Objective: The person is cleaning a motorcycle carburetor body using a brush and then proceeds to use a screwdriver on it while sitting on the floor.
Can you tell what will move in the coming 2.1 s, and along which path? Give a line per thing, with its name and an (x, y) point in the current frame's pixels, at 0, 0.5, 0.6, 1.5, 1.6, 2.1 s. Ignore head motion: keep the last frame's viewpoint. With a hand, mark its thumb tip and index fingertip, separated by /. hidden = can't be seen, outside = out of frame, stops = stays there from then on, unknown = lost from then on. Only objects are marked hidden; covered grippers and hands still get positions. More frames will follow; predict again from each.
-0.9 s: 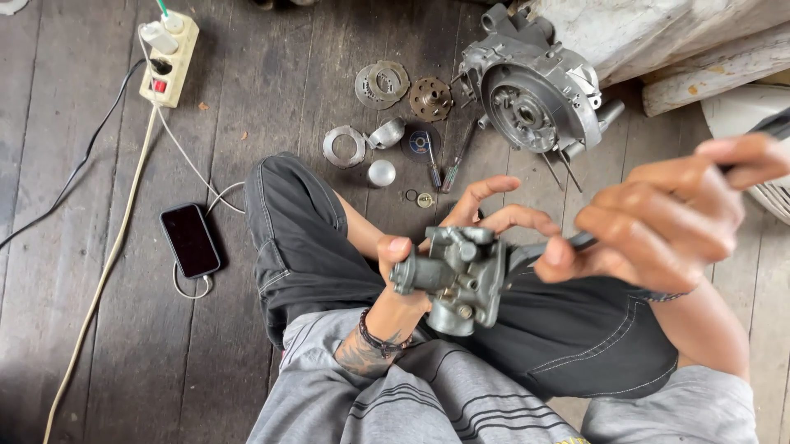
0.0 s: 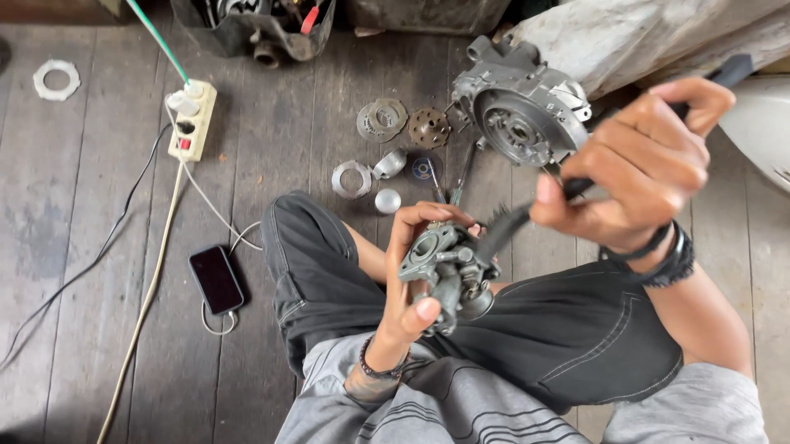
gray metal carburetor body: (447, 274) (441, 277) (439, 277) (433, 285) (430, 286) (438, 280)
black long-handled cleaning brush: (607, 166) (592, 198) (615, 169) (568, 196) (604, 180) (574, 222)
left hand: (440, 301)/(445, 215) (453, 309)/(442, 221) (445, 310)/(439, 220) (436, 328)/(431, 227) (422, 328)/(425, 227) (433, 317)/(440, 221)
right hand: (541, 163)/(566, 190) (514, 203)/(550, 212) (550, 158)/(576, 180) (523, 192)/(547, 208) (550, 171)/(580, 187) (501, 254)/(529, 265)

